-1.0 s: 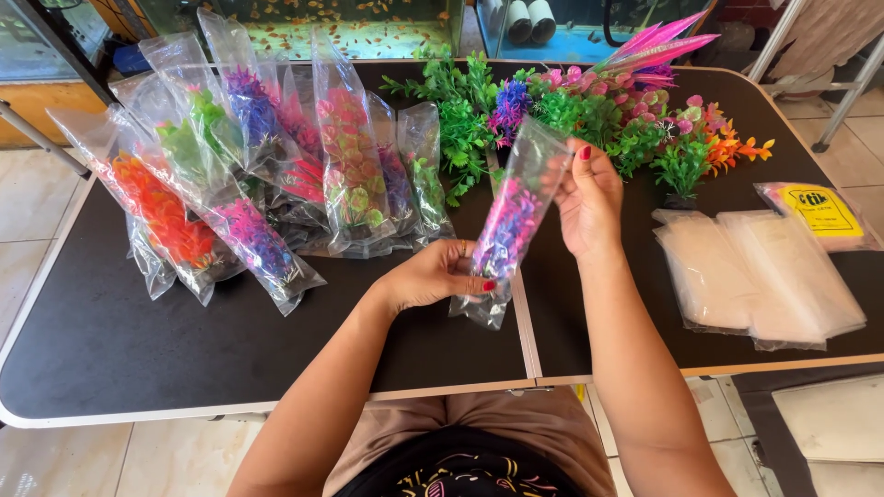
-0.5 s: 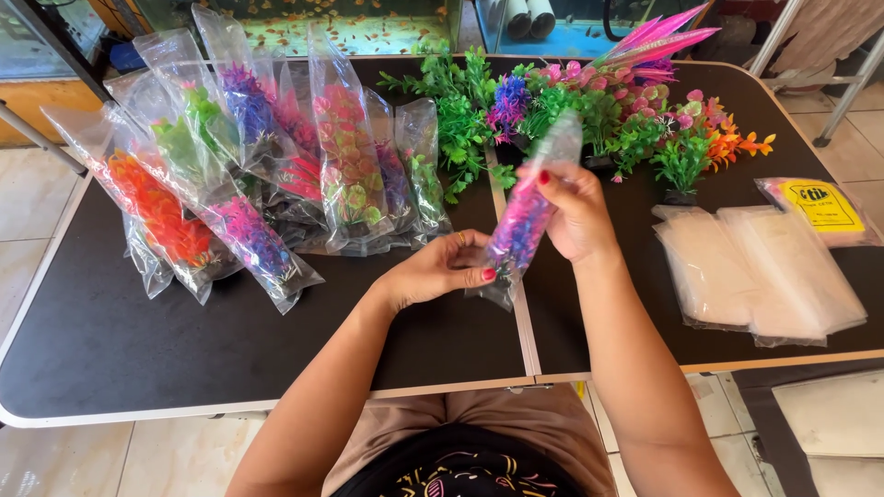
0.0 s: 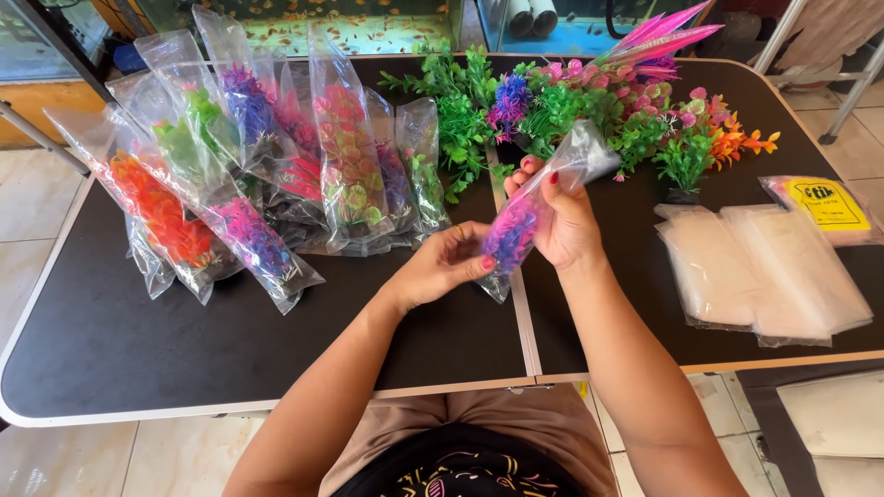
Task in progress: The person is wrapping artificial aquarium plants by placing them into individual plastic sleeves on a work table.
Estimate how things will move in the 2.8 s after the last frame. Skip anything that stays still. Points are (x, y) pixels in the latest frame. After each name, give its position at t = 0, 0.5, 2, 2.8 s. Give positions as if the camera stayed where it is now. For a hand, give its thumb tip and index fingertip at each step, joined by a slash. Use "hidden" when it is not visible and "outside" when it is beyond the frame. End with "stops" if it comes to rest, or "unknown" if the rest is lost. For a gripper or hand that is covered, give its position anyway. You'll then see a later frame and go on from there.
pink and blue artificial plant in clear plastic sleeve: (528, 214) (533, 214) (516, 211) (506, 221)
left hand: (497, 266)/(503, 238) (495, 280)/(489, 261) (471, 264)/(462, 251) (463, 273)/(450, 271)
right hand: (543, 174)/(533, 166) (601, 143)/(585, 137) (568, 145)/(568, 153) (571, 144)/(562, 155)

